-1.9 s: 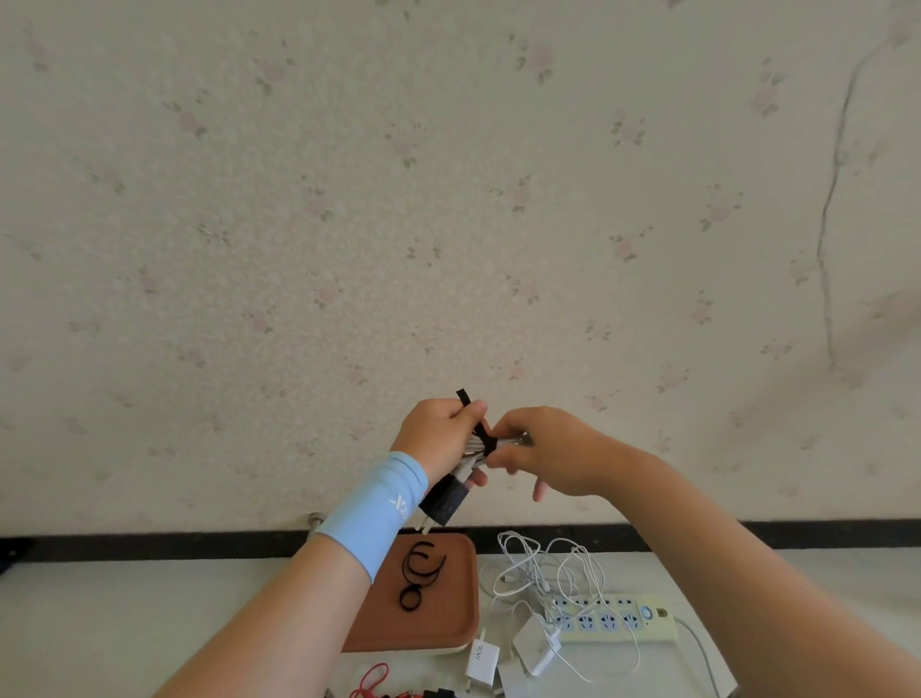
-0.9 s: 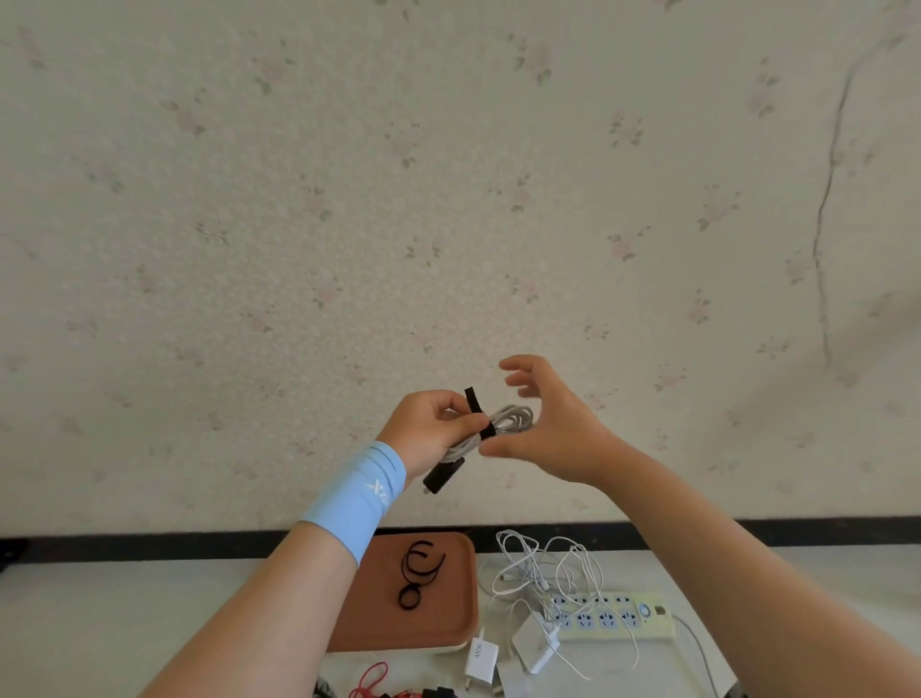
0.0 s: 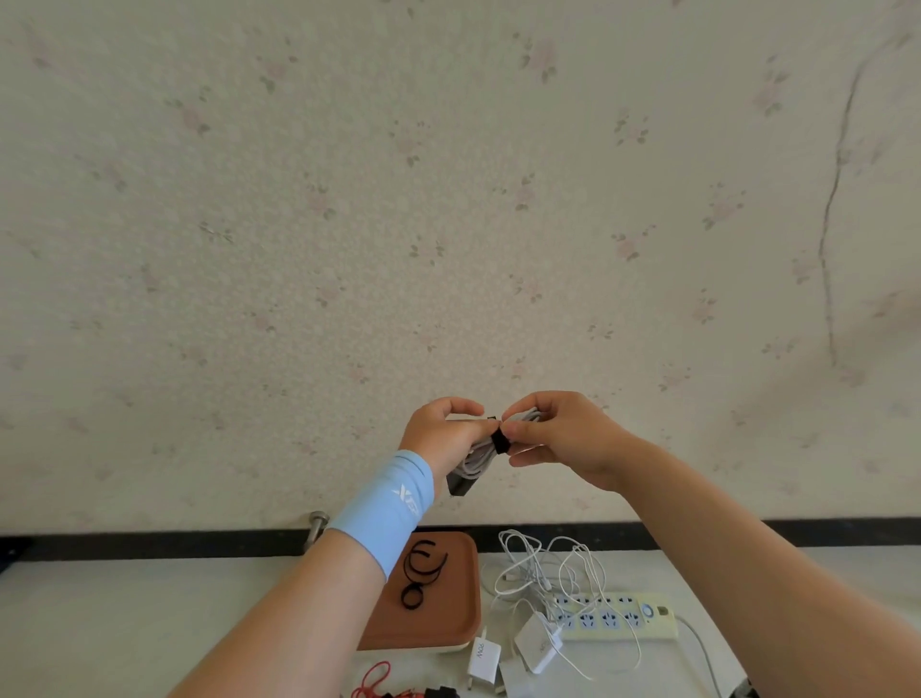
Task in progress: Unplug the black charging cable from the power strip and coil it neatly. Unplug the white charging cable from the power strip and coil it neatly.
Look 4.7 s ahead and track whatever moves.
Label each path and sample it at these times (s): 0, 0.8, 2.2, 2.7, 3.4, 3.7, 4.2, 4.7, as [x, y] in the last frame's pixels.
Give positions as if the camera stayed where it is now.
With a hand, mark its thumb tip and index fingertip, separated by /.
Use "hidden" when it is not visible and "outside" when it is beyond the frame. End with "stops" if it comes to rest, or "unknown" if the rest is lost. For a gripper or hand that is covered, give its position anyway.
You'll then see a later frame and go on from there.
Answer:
black charger with coiled grey-white cable: [489, 445] [487, 463] [422, 608] [408, 668] [430, 687] [412, 684] stops
white charger with white cable: [517, 676] [517, 676] [517, 676] [517, 676] [517, 676] [517, 676] [504, 644] [503, 541]
left hand: [495, 419]/[483, 410] [503, 463]/[508, 460] [407, 576]/[406, 573] [385, 654]/[380, 666] [430, 646]/[432, 643] [487, 650]/[486, 632] [492, 660]/[500, 608] [505, 560]/[509, 549]
right hand: [506, 432]/[503, 427] [497, 449]/[491, 429] [440, 655]/[444, 607] [422, 695]/[427, 677] [481, 662]/[471, 662] [542, 689]/[501, 646] [510, 657]/[502, 643] [501, 552]/[507, 556]

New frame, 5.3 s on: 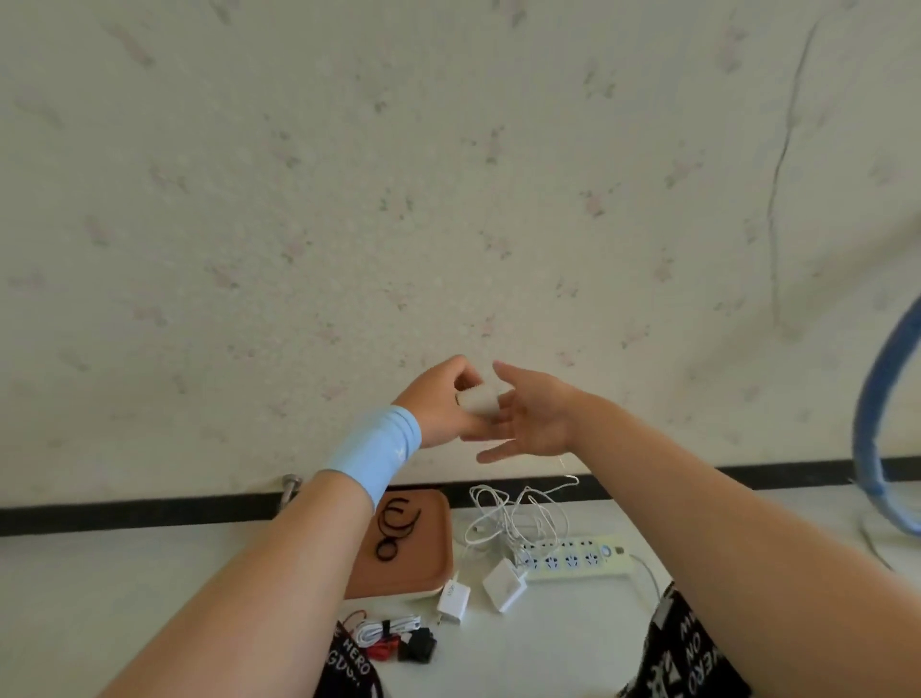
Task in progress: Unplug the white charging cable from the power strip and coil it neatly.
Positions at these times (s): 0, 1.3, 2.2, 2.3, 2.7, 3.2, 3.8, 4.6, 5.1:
white charger with white cable: [479, 402] [555, 444] [563, 452] [555, 445] [541, 427] [548, 418] [539, 407] [557, 455] [551, 445]
left hand: [498, 425]/[481, 392] [442, 307]/[459, 307] [404, 309]/[407, 305] [397, 313]/[413, 312] [472, 345]/[487, 350] [447, 348]/[453, 346] [493, 391]/[503, 411] [438, 348]/[458, 347] [480, 372]/[483, 372]
right hand: [490, 380]/[468, 414] [490, 403]/[494, 423] [488, 427]/[490, 448] [484, 408]/[487, 433] [477, 373]/[474, 394] [499, 362]/[492, 378] [504, 340]/[495, 353] [496, 433]/[507, 439] [484, 402]/[511, 421]

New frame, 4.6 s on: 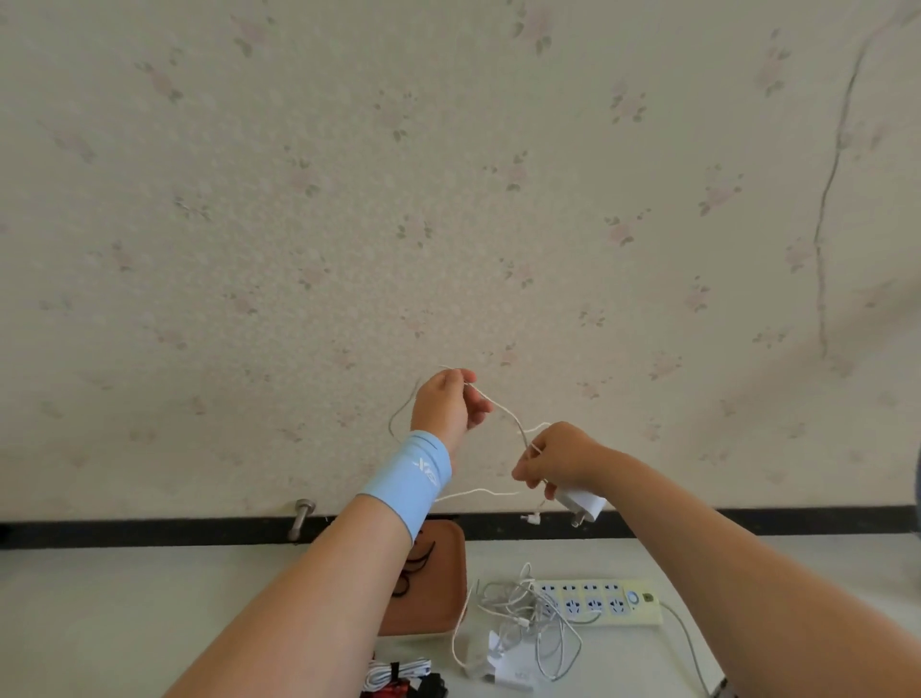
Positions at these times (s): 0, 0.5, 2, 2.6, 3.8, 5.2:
white charger with white cable: [580, 502] [573, 494] [564, 496] [551, 498] [590, 508] [596, 485]
left hand: [454, 381]/[475, 381] [497, 409]/[500, 409] [462, 371]/[476, 389] [494, 393]/[515, 411] [504, 415]/[520, 429] [501, 420]/[480, 453]
right hand: [514, 473]/[525, 480] [501, 441]/[529, 464] [467, 428]/[485, 447] [479, 425]/[486, 448] [506, 446]/[515, 470] [527, 413]/[519, 436]

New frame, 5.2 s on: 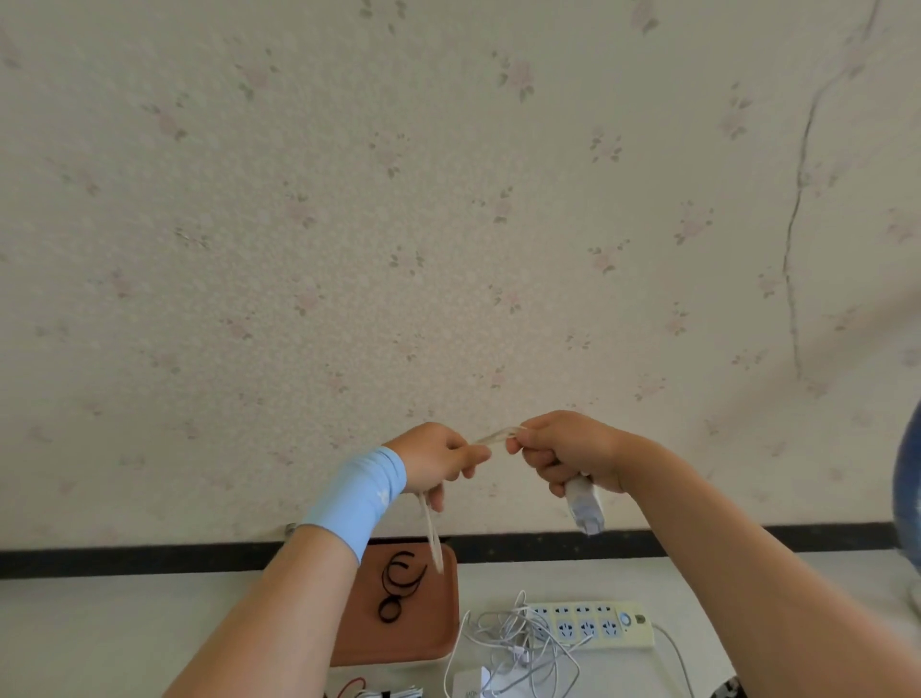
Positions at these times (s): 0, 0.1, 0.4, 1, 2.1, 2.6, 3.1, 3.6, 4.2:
white charger with white cable: [583, 505] [588, 497] [550, 527] [582, 516] [531, 537] [584, 535] [562, 522] [547, 501] [532, 507]
left hand: [491, 443]/[470, 476] [475, 428]/[461, 457] [458, 404]/[460, 428] [432, 383]/[444, 398] [434, 367]/[447, 380] [493, 485]/[498, 449] [488, 435]/[482, 467] [474, 406]/[495, 420] [488, 405]/[516, 416]
right hand: [515, 435]/[508, 458] [527, 428]/[518, 450] [512, 452]/[503, 472] [517, 444]/[516, 456] [473, 430]/[475, 447] [490, 465]/[497, 484] [499, 437]/[498, 467] [484, 411]/[480, 456] [473, 446]/[477, 471]

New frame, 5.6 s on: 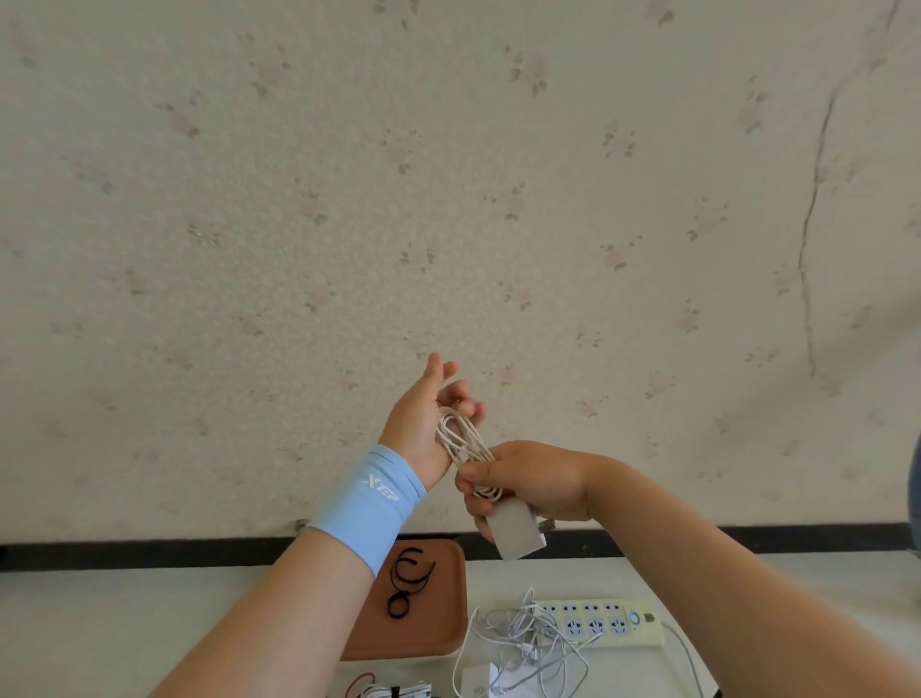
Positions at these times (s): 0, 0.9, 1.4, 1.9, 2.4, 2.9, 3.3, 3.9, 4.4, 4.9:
white charger with white cable: [509, 521] [431, 487] [354, 581] [332, 638] [341, 639] [347, 640] [347, 643] [339, 652] [352, 599] [434, 539]
black velcro strap: [399, 604] [399, 604] [399, 604] [390, 603] [373, 612] [391, 599] [384, 598] [417, 614] [454, 528] [483, 449]
left hand: [442, 355]/[463, 370] [408, 414]/[422, 429] [373, 514]/[377, 528] [362, 574]/[363, 591] [372, 578]/[364, 590] [382, 583]/[378, 593] [377, 600]/[368, 600] [389, 603]/[378, 619] [398, 531]/[402, 554] [457, 470]/[462, 485]
right hand: [456, 469]/[467, 492] [433, 485]/[423, 493] [443, 558]/[425, 556] [407, 625]/[399, 613] [383, 611]/[377, 603] [387, 594]/[373, 589] [392, 601]/[382, 595] [406, 617]/[412, 626] [451, 523]/[440, 531] [468, 426]/[472, 445]

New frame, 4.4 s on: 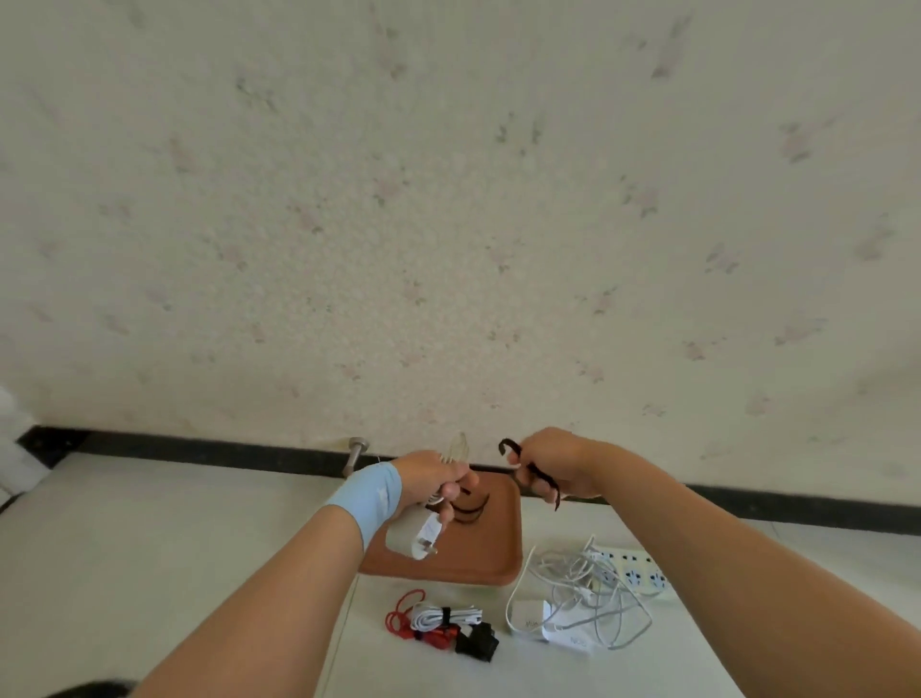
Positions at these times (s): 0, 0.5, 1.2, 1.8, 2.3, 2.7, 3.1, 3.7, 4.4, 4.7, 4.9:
white charger with white cable: [416, 528] [525, 483] [578, 457] [588, 425] [602, 416] [572, 418] [567, 439] [543, 439] [525, 448] [536, 430] [540, 418]
black velcro strap: [531, 468] [606, 385] [679, 306] [638, 280] [646, 325] [619, 334] [624, 350] [610, 365] [572, 369] [554, 336] [555, 322]
left hand: [466, 464]/[470, 488] [557, 406]/[563, 425] [625, 366]/[643, 398] [610, 324]/[621, 358] [613, 323]/[665, 327] [589, 302]/[635, 321] [620, 331]/[635, 360] [596, 336]/[589, 368] [553, 368]/[563, 382] [528, 340]/[541, 354] [530, 314]/[541, 338]
right hand: [525, 461]/[513, 468] [576, 354]/[581, 378] [634, 332]/[656, 333] [631, 307]/[616, 301] [613, 308]/[628, 345] [626, 351]/[621, 367] [626, 350]/[622, 358] [610, 355]/[606, 336] [577, 368]/[572, 360] [564, 362]/[549, 350] [555, 346]/[553, 345]

